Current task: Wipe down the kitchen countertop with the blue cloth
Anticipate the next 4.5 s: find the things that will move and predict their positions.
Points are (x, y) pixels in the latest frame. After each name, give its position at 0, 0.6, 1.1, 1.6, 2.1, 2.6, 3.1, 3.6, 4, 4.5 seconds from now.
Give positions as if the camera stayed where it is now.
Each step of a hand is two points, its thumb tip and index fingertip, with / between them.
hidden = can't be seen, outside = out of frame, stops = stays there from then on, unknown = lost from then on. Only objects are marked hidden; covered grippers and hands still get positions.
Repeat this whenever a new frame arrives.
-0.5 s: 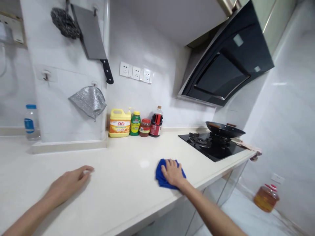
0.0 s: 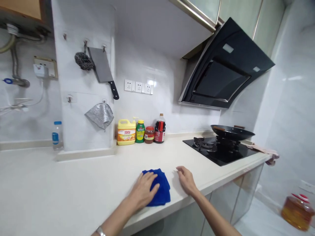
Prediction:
blue cloth: (157, 187) (156, 186) (155, 185) (155, 186) (141, 189) (140, 190) (131, 170) (127, 189) (126, 189) (127, 193)
left hand: (158, 183)/(157, 175) (148, 178)/(150, 175) (151, 166)/(151, 168) (155, 175)/(157, 175) (129, 169)/(129, 172) (126, 176)/(123, 177) (107, 182)/(113, 179) (107, 181)/(108, 180) (112, 178)/(113, 180) (83, 217)/(104, 196)
right hand: (180, 172)/(174, 168) (181, 174)/(177, 174) (181, 174)/(176, 173) (182, 173)/(177, 174) (180, 173)/(176, 173) (158, 172)/(154, 172) (158, 170)/(151, 170) (145, 179)/(141, 179) (124, 186)/(121, 170) (137, 218)/(117, 212)

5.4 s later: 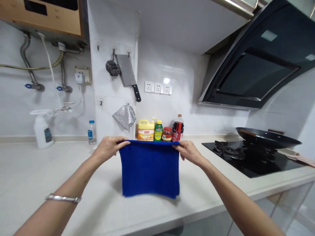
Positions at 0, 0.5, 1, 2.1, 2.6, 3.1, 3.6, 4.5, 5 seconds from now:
blue cloth: (150, 168) (148, 187) (150, 185) (146, 188) (80, 189) (85, 168) (84, 171) (126, 184) (124, 181)
left hand: (130, 142)/(129, 142) (121, 207)/(127, 205) (129, 184)/(132, 182) (153, 188)/(149, 177) (91, 190)/(92, 179) (91, 169)/(94, 162) (91, 173)/(93, 165) (132, 186)/(131, 176) (130, 174)/(125, 172)
right hand: (173, 144)/(174, 151) (179, 198)/(169, 193) (178, 184)/(174, 189) (164, 191)/(159, 183) (167, 181)/(164, 178) (154, 175)/(150, 170) (154, 173)/(151, 169) (156, 178)/(153, 180) (157, 174)/(155, 176)

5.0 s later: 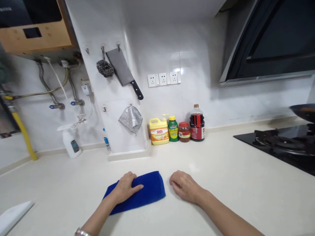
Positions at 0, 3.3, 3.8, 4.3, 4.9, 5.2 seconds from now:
blue cloth: (136, 192) (123, 142) hidden hidden (141, 151) (142, 151)
left hand: (142, 184)/(138, 181) (126, 133)/(118, 129) unknown

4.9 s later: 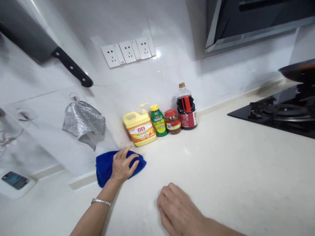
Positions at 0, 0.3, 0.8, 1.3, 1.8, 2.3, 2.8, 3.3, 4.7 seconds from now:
blue cloth: (117, 166) (118, 166) (87, 186) (83, 187) (96, 184) (117, 172) (91, 185) (70, 197) (89, 184)
left hand: (136, 159)/(137, 155) (134, 158)/(124, 152) (101, 172)/(90, 172) (90, 179)/(78, 178) (110, 176)/(104, 171) (125, 169)/(122, 163) (104, 175)/(93, 172) (81, 186)/(70, 185) (103, 177)/(99, 168)
right hand: (165, 213)/(162, 213) (166, 214)/(162, 214) (168, 216)/(163, 215) (169, 213)/(163, 216) (166, 214)/(163, 214) (169, 214)/(162, 214) (171, 210)/(163, 216) (170, 211)/(163, 218) (168, 211)/(163, 218)

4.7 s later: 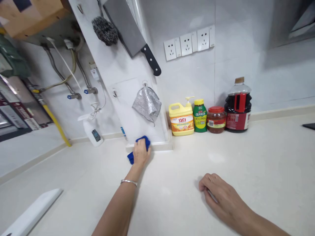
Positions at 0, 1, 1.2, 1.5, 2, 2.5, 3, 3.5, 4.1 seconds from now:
blue cloth: (140, 149) (146, 144) (164, 145) (186, 158) (200, 190) (204, 196) (201, 199) (308, 202) (208, 146)
left hand: (149, 147)/(146, 140) (148, 138)/(141, 137) (169, 142)/(167, 135) (193, 161)/(197, 152) (200, 196)/(196, 175) (184, 180)/(180, 172) (176, 175)/(179, 174) (170, 173)/(165, 160) (171, 173)/(168, 161)
right hand: (208, 191)/(203, 194) (210, 189)/(202, 190) (209, 190)/(201, 189) (214, 184)/(205, 182) (212, 183)/(206, 190) (223, 158)/(224, 162) (197, 211)/(186, 187) (284, 201)/(268, 178) (199, 145)/(201, 139)

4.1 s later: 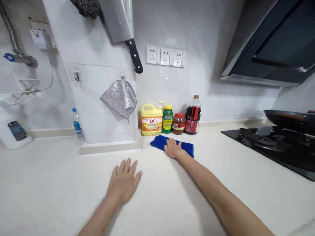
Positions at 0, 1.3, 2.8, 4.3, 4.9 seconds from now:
blue cloth: (172, 146) (213, 169) (209, 160) (257, 203) (251, 160)
left hand: (139, 173)/(136, 161) (132, 169)/(132, 158) (133, 168)/(132, 157) unknown
right hand: (165, 145)/(167, 140) (209, 156)/(208, 149) (198, 151)/(202, 145) (240, 196)/(226, 174) (237, 152)/(240, 147)

